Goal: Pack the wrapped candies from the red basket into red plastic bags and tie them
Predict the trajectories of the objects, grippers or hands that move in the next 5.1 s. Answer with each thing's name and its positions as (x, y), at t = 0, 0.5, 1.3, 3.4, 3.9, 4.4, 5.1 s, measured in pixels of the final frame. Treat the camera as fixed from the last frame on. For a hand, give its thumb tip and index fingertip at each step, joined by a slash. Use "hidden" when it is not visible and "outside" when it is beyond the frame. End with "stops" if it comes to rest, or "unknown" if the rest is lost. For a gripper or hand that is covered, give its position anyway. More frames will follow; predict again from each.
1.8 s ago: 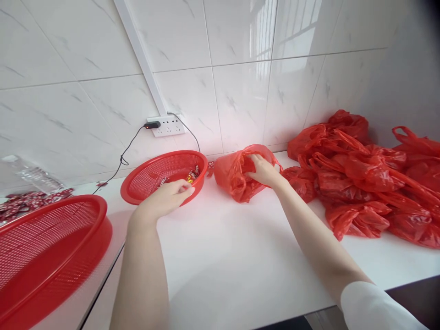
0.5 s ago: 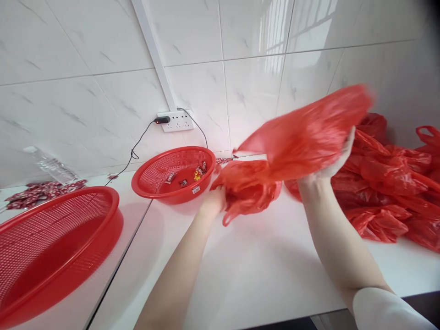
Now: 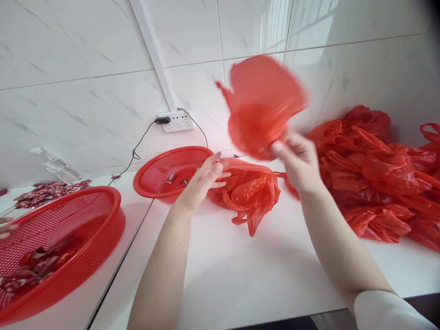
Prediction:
red plastic bag: (263, 105) (185, 167) (220, 213) (232, 200) (227, 220) (222, 216) (219, 214)
bundle of red plastic bags: (246, 188) (246, 168) (256, 158) stops
left hand: (222, 165)/(228, 159) (171, 158)/(174, 167) (217, 182)/(223, 184) unknown
right hand: (276, 149)/(267, 148) (249, 191)/(247, 189) (227, 228)/(231, 215) (253, 194)/(252, 198) (255, 212)/(248, 216) (240, 215)/(233, 210) (240, 192)/(237, 195)

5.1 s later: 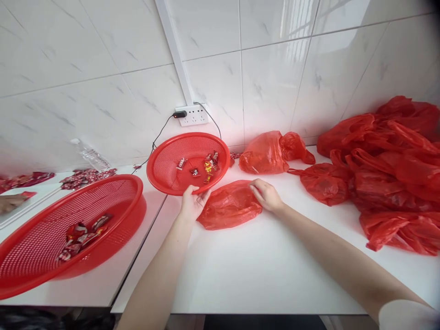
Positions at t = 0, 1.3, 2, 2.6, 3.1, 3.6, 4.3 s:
red plastic basket with sticker: (188, 164) (214, 142) (190, 141) (196, 142) (188, 144) (208, 140) (190, 130)
brown candy with white lettering: (181, 164) (224, 207) (227, 216) (235, 207) (238, 202) (233, 202) (225, 201)
red and gold wrapped candy: (209, 167) (235, 177) (220, 172) (223, 174) (218, 172) (233, 177) (226, 176)
dark red and white wrapped candy: (195, 172) (226, 181) (212, 176) (215, 178) (211, 177) (223, 180) hidden
left hand: (200, 187)/(203, 183) (219, 198)/(223, 197) (207, 193)/(210, 188) (210, 193)/(213, 185) (206, 192)/(209, 188) (221, 199)/(225, 194) (208, 194)/(209, 184)
right hand: (253, 186)/(249, 189) (236, 205)/(229, 202) (235, 205)/(234, 189) (232, 201)/(231, 204) (231, 208)/(233, 209) (234, 209)/(230, 194) (235, 200)/(231, 193)

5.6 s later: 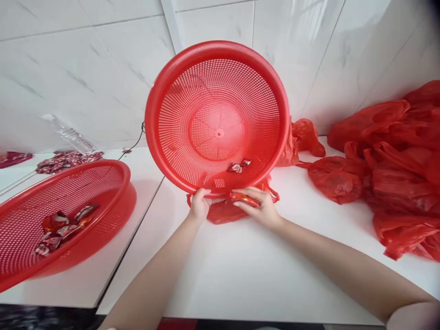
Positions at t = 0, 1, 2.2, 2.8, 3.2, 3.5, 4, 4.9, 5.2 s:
red plastic bag: (232, 207) (232, 207) (232, 207) (232, 207) (232, 207) (232, 207) (232, 207) (243, 187) (248, 208)
red plastic basket with sticker: (217, 121) (199, 139) (201, 138) (201, 138) (201, 138) (201, 137) (201, 138) (186, 122) (189, 120)
brown candy with white lettering: (226, 196) (226, 196) (226, 196) (226, 196) (226, 196) (226, 196) (226, 196) (232, 184) (233, 198)
red and gold wrapped candy: (244, 198) (245, 205) (243, 195) (245, 191) (243, 193) (242, 197) (240, 197) (249, 201) (253, 203)
dark red and white wrapped candy: (238, 167) (224, 169) (224, 168) (224, 169) (224, 169) (224, 168) (224, 169) (215, 164) (218, 164)
left hand: (210, 190)/(215, 182) (206, 186)/(212, 180) (207, 187)/(214, 181) (207, 186)/(212, 181) (206, 186)/(213, 181) (206, 186)/(212, 181) (207, 186)/(213, 181) (200, 183)/(208, 177) (204, 184)/(212, 179)
right hand: (236, 204)/(232, 193) (242, 193)/(237, 199) (238, 199)/(234, 194) (240, 201)/(237, 190) (240, 198)/(236, 189) (239, 200)/(243, 202) (235, 199)/(234, 200) (263, 188)/(254, 183) (268, 214)/(245, 218)

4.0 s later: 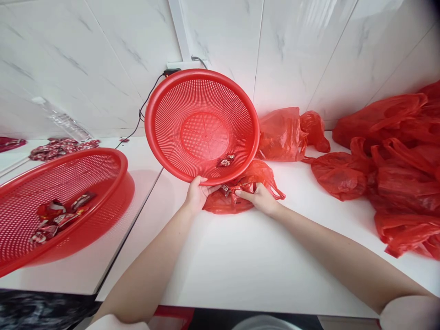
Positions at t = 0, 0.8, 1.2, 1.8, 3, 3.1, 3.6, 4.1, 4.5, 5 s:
red plastic bag: (239, 191) (245, 180) (249, 202) (246, 190) (241, 202) stops
red plastic basket with sticker: (202, 127) (186, 109) (189, 105) (203, 117) (248, 123) (237, 119) (182, 109) (194, 108) (211, 103) (276, 89)
brown candy with white lettering: (227, 190) (233, 177) (234, 191) (227, 195) stops
red and gold wrapped candy: (244, 191) (252, 193) (255, 193) (241, 186) stops
dark red and white wrapped candy: (225, 161) (216, 155) (220, 156) (223, 162) (254, 191) (256, 186) (260, 176) (253, 181) (246, 199) (246, 199)
left hand: (207, 179)/(214, 174) (201, 175)/(209, 170) (204, 176)/(213, 172) (209, 181)/(216, 175) (227, 190)/(232, 180) (222, 186)/(226, 178) (197, 172)/(199, 169) (201, 174)/(205, 174) (203, 174)/(210, 170) (145, 172)/(130, 170)
right hand: (237, 192)/(235, 193) (264, 182)/(255, 177) (269, 208)/(246, 212) (258, 190)/(248, 171) (251, 201)/(239, 193) (254, 193)/(239, 187) (255, 175)/(249, 177) (258, 166)/(245, 173) (258, 164)/(249, 164) (306, 132)/(291, 132)

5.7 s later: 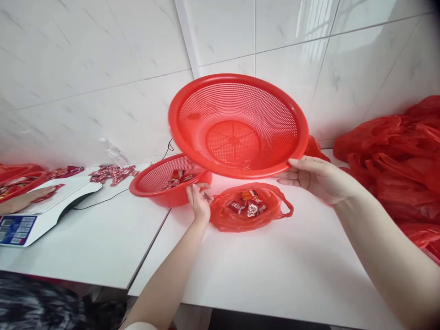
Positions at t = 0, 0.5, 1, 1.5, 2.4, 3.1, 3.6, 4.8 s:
red plastic bag: (247, 207) (247, 207) (247, 207) (246, 206) (246, 205) (247, 191) (266, 214) (252, 202)
red plastic basket with sticker: (238, 126) (74, 237) (78, 244) (102, 225) stops
red plastic basket: (170, 181) (192, 171) (206, 165) stops
right hand: (288, 160)/(277, 160) (190, 212)/(183, 217) (140, 235)/(139, 235) (194, 204)/(194, 207) (275, 190)/(258, 174) (286, 146)/(286, 117) (253, 178)/(245, 178) (258, 163)/(253, 160)

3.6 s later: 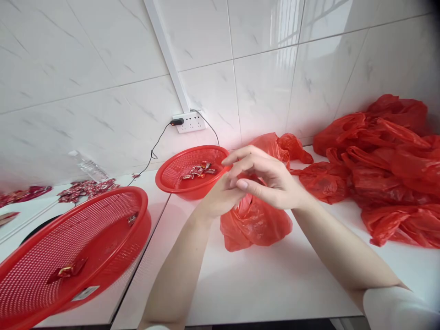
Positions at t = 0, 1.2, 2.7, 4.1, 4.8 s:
red plastic bag: (253, 220) (240, 208) (247, 182) hidden (436, 137)
left hand: (258, 183)/(242, 195) (231, 166)/(234, 183) (171, 149)/(179, 180) (214, 178)/(211, 183) (218, 182)/(215, 186)
right hand: (239, 183)/(231, 183) (243, 166)/(239, 163) unknown

